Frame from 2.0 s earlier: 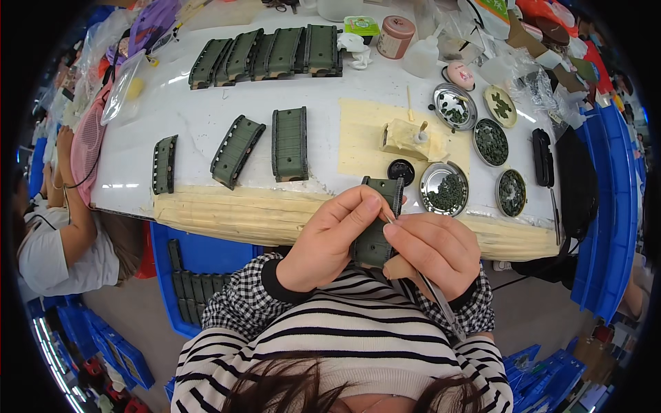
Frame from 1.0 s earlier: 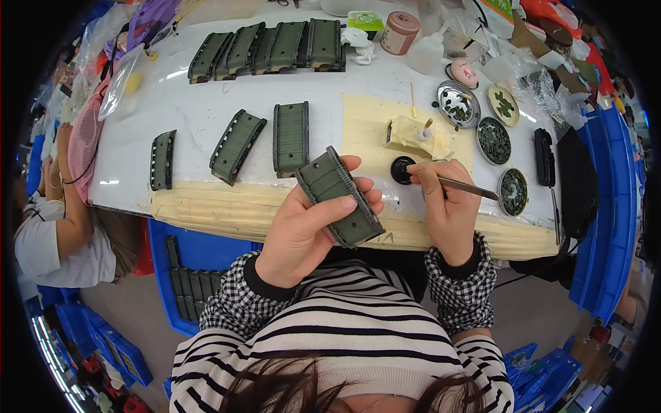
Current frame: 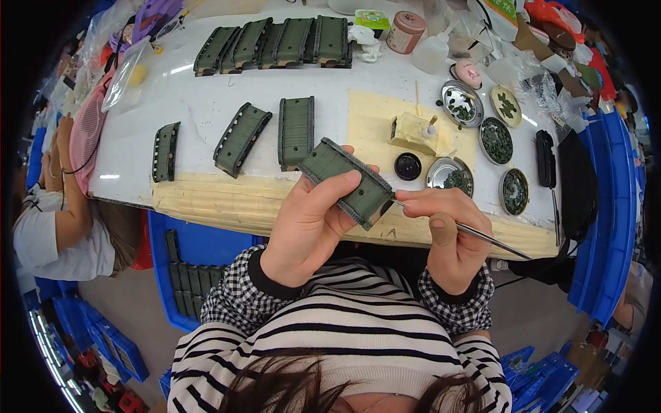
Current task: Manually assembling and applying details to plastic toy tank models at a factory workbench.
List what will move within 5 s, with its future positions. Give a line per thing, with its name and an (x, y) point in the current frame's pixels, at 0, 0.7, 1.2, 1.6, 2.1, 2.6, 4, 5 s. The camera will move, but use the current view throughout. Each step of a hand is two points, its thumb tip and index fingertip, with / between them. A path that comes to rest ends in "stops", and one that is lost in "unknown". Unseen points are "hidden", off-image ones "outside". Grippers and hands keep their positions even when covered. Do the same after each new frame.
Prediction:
green toy tank hull: (346, 183) (345, 182) (349, 186) (352, 186) (354, 187) (334, 168) (365, 198) (372, 202)
metal tweezers: (463, 228) (452, 241) (449, 257) (451, 265) (450, 266) (488, 227) (479, 201) (501, 155)
left hand: (349, 174)/(351, 151) (347, 176)/(348, 151) (352, 180)/(351, 152) (354, 180)/(355, 152) (353, 181)/(355, 153) (318, 158)/(335, 128) (358, 178)/(372, 184) (365, 181)/(375, 194)
right hand: (422, 215)/(412, 204) (405, 221)/(405, 206) (408, 237)/(408, 218) (408, 248)/(413, 223) (409, 238)/(411, 221) (468, 207)/(452, 197) (456, 184)/(454, 181) (485, 143)/(477, 143)

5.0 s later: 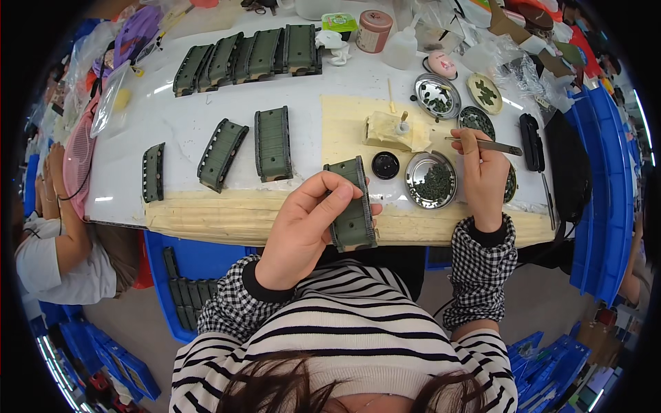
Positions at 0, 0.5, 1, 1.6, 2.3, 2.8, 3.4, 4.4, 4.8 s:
green toy tank hull: (350, 204) (351, 204) (352, 207) (351, 208) (354, 211) (365, 213) (368, 223) stops
metal tweezers: (482, 144) (484, 146) (478, 143) (477, 143) (476, 140) (479, 207) (447, 240) (424, 262) (418, 264)
tiny green plastic detail part: hidden hidden (434, 134) (433, 134) (434, 132) (408, 190) (377, 213) hidden hidden
left hand: (341, 185)/(353, 196) (342, 186)/(353, 197) (343, 187)/(354, 199) (342, 188)/(355, 201) (344, 191)/(357, 203) (358, 193)/(374, 205) (356, 188)/(370, 212) stops
right hand: (465, 133)/(457, 134) (467, 134)/(459, 133) (462, 133)/(453, 132) (460, 132)/(453, 131) (458, 130)/(450, 128) (445, 188)/(427, 184) (399, 243)/(389, 213) (380, 269)/(377, 223) (379, 271)/(375, 224)

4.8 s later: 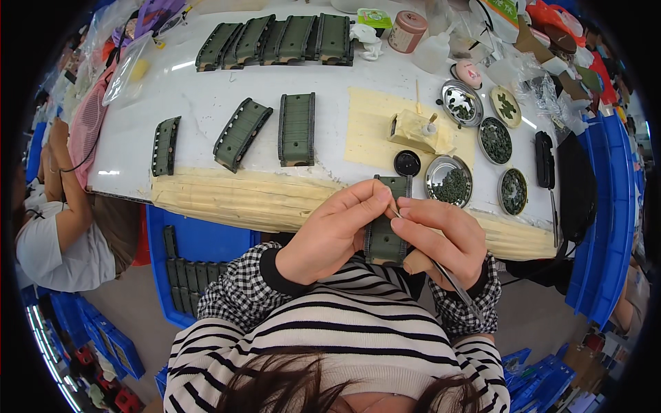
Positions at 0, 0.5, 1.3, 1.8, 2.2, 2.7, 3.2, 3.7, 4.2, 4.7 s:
green toy tank hull: (387, 220) (386, 219) (338, 180) (335, 171) (346, 172) (345, 172) (351, 174) (353, 175) (342, 152) (364, 126)
metal tweezers: (436, 264) (437, 263) (455, 185) (480, 235) (444, 238) (440, 238) (437, 252) (437, 252) (490, 245) (494, 252)
left hand: (379, 186)/(391, 208) (380, 187)/(391, 209) (353, 192)/(350, 148) (329, 161)/(336, 138) (340, 163)/(349, 142) (340, 163)/(348, 142) (344, 168)/(351, 141) (346, 169)/(355, 140) (291, 132)/(336, 110) (314, 102)/(379, 123)
right hand: (395, 268)/(398, 220) (396, 267)/(398, 220) (422, 169)/(419, 163) (452, 216)/(432, 199) (418, 229)/(398, 208) (413, 229)/(394, 208) (402, 245)/(391, 220) (404, 247)/(394, 220) (509, 265)/(461, 208) (505, 264)/(459, 210)

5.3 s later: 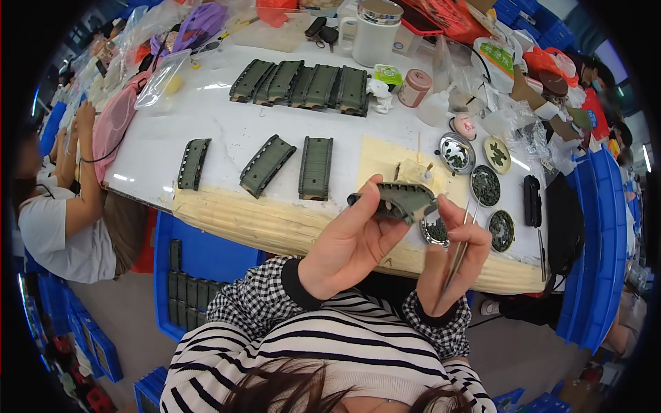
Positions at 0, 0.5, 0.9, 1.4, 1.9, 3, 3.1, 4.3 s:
green toy tank hull: (393, 201) (407, 228) (392, 275) (373, 238) (373, 231) (378, 238) stops
metal tweezers: (456, 258) (453, 257) (465, 267) (486, 187) (491, 188) (448, 256) (443, 258) (416, 280)
left hand: (365, 183)/(387, 178) (386, 242)/(383, 198) (378, 290)/(406, 253) (375, 256)/(383, 218) (374, 250)/(380, 209) (379, 256)/(380, 223) stops
right hand: (428, 241)/(452, 227) (387, 257)/(448, 237) (433, 289)/(456, 251) (490, 189)/(486, 176) (492, 186)/(495, 181) (413, 223)/(417, 209) (412, 222)/(415, 209) (413, 229)/(410, 210)

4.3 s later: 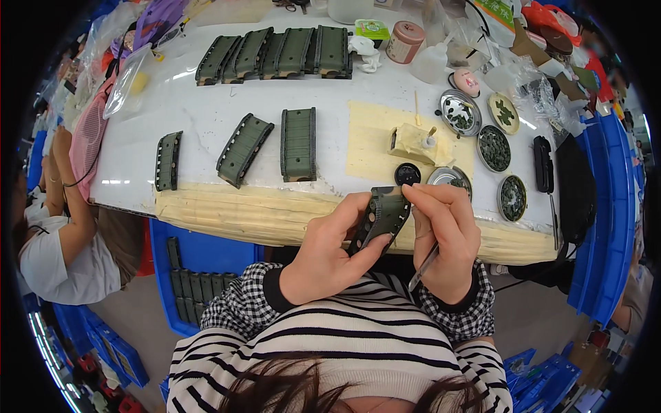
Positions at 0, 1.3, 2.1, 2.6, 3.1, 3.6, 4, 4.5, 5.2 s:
green toy tank hull: (381, 219) (370, 217) (389, 217) (360, 208) (374, 213) (388, 224) (386, 230) (385, 232) (393, 227)
metal tweezers: (424, 266) (520, 205) (437, 256) (437, 386) (490, 386) (431, 306) (432, 286) (421, 284) (444, 285)
left hand: (382, 242)/(379, 200) (378, 233)/(376, 193) (381, 208)/(395, 218) (344, 194)/(356, 212) (364, 210)/(372, 224) (388, 235)/(398, 222) (387, 242)/(397, 179) (381, 244)/(398, 183) (382, 241)/(407, 181)
right hand: (418, 207)/(414, 186) (516, 201)/(519, 194) (399, 216)/(406, 206) (402, 381)/(373, 360) (440, 389)/(419, 379) (409, 245)/(417, 233) (416, 223)/(424, 207) (412, 230)/(413, 203) (404, 232)/(417, 212)

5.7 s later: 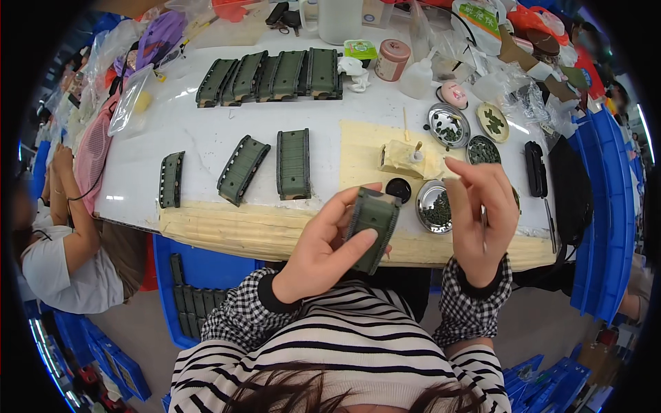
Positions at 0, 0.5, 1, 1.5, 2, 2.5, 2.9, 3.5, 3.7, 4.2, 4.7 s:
green toy tank hull: (372, 229) (360, 236) (369, 246) (368, 242) (360, 221) (366, 227) (365, 225) (354, 235) (352, 238) (354, 242) (354, 243)
metal tweezers: (484, 222) (494, 204) (475, 221) (489, 213) (485, 238) (459, 223) (485, 209) (473, 235) (452, 252) stops
wooden glue toothpick: (442, 167) (443, 156) (410, 197) (436, 174) (430, 181) (409, 190) (432, 170) (443, 177) stops
left hand: (372, 233)/(375, 185) (349, 199)/(383, 193) (358, 208)/(395, 204) (359, 209)/(390, 200) (360, 229)/(374, 184) (361, 231)/(382, 188) (361, 232)/(379, 190) (346, 205)/(374, 197) (345, 206)/(377, 200) (347, 213)/(377, 206) (350, 215)/(378, 209)
right hand: (445, 190)/(454, 165) (459, 157)/(462, 150) (438, 184)/(428, 180) (451, 169)/(446, 163) (440, 184)/(441, 177) (417, 187)/(413, 183) (446, 165)/(446, 159) (440, 223)/(443, 193) (418, 259)/(428, 224) (413, 255)/(417, 222) (411, 250)/(414, 228)

